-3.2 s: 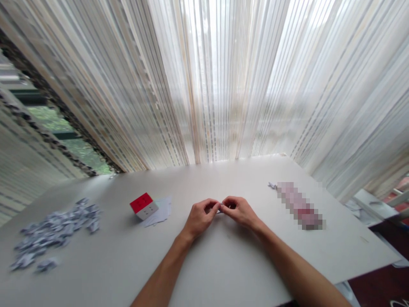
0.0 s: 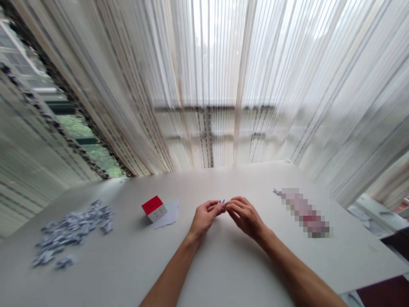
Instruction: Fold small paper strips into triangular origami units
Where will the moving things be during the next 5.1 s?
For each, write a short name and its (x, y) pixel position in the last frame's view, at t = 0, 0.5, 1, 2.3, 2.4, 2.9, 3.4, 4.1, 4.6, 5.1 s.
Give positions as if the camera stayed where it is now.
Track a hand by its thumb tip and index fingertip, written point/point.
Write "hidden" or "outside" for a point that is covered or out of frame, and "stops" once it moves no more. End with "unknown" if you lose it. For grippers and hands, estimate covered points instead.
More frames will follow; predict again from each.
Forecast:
left hand: (223, 205)/(222, 203) (226, 207)/(223, 203) (226, 209)/(225, 204) (225, 210)/(227, 201) (225, 210)/(228, 202) (225, 208)/(227, 203) (226, 213)/(229, 210) (224, 212)/(229, 206) (224, 214)/(232, 208) (228, 211)/(230, 209)
right hand: (228, 212)/(223, 214) (228, 206)/(226, 208) stops

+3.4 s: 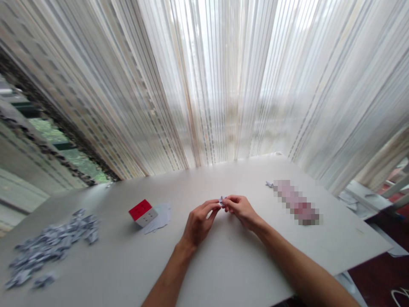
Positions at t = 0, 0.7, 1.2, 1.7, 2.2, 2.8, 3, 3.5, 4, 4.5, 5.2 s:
small folded white paper piece: (222, 201) (220, 202) (220, 202) (220, 201) (221, 204) (221, 207) (223, 214) (229, 263) (229, 268) (229, 278) (230, 270)
left hand: (218, 210)/(221, 207) (216, 210)/(221, 203) (217, 212)/(224, 205) (220, 208)/(222, 206) (220, 209)/(222, 210) (220, 212)/(221, 217) (224, 222)/(223, 228) (230, 276)/(229, 255) (226, 283)/(231, 272) (228, 287)/(233, 285) (229, 275)/(229, 275)
right hand: (223, 201)/(221, 206) (223, 201)/(220, 207) (222, 202)/(222, 209) (221, 204)/(220, 207) (221, 207)/(219, 210) (222, 210)/(223, 215) (223, 218)/(225, 224) (231, 267)/(231, 263) (238, 266)/(232, 267) (239, 283)/(233, 284) (235, 275)/(233, 274)

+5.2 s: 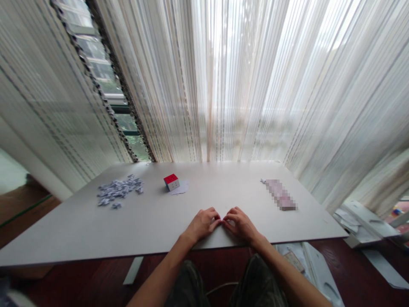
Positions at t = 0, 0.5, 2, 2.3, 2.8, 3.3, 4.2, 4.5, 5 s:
right hand: (224, 224)/(223, 224) (225, 221)/(224, 222) (226, 223)/(226, 224) (226, 223)/(226, 224) (226, 224)/(225, 225) (226, 224)/(225, 224) (225, 224)/(231, 224) (226, 226)/(229, 222) (226, 225)/(225, 219)

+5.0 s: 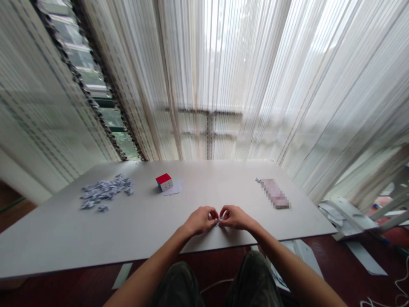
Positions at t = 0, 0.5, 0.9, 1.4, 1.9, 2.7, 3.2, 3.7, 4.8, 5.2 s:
left hand: (217, 222)/(218, 220) (216, 222)/(217, 222) (216, 222)/(217, 224) (216, 225)/(216, 228) (217, 225)/(214, 230) (204, 225)/(209, 218) (218, 232)/(222, 228) stops
right hand: (222, 226)/(221, 219) (222, 222)/(219, 221) (222, 222)/(220, 222) (224, 224)/(221, 225) (224, 227)/(221, 227) (226, 231)/(219, 225) (229, 233)/(221, 224) (226, 226)/(223, 225) (232, 226)/(223, 226) (235, 232)/(221, 227)

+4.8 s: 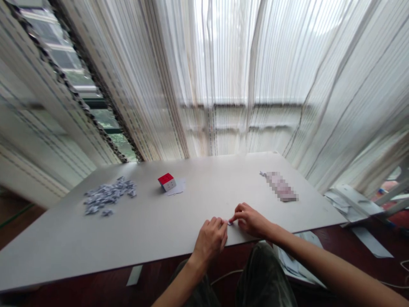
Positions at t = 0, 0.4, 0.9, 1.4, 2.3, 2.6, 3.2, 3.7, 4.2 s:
left hand: (224, 231)/(229, 225) (224, 232)/(229, 227) (228, 229)/(229, 225) (228, 223)/(232, 223) (227, 222)/(231, 222) (228, 221)/(228, 221) (229, 220)/(229, 221) (228, 220)/(228, 221) (226, 223)/(224, 219)
right hand: (239, 222)/(230, 223) (242, 227)/(228, 223) (238, 228)/(229, 225) (235, 224)/(231, 221) (231, 219)/(230, 222) (231, 222)/(230, 221) (233, 221)/(230, 221) (231, 220)/(231, 219) (230, 221)/(235, 216)

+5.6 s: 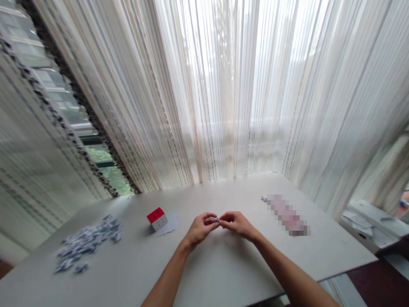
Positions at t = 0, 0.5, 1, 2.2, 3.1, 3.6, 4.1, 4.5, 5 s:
small folded white paper piece: (217, 220) (215, 207) (217, 209) (217, 210) (217, 212) (216, 212) (245, 186) (261, 187) (260, 188)
left hand: (220, 225)/(218, 219) (216, 207)/(216, 207) stops
right hand: (220, 224)/(219, 223) (218, 209)/(218, 210) (219, 210)/(219, 213) (218, 213)/(219, 214) (218, 213)/(218, 215) (218, 212)/(218, 215) (247, 186)/(247, 187) (262, 187)/(262, 186) (264, 188)/(265, 187)

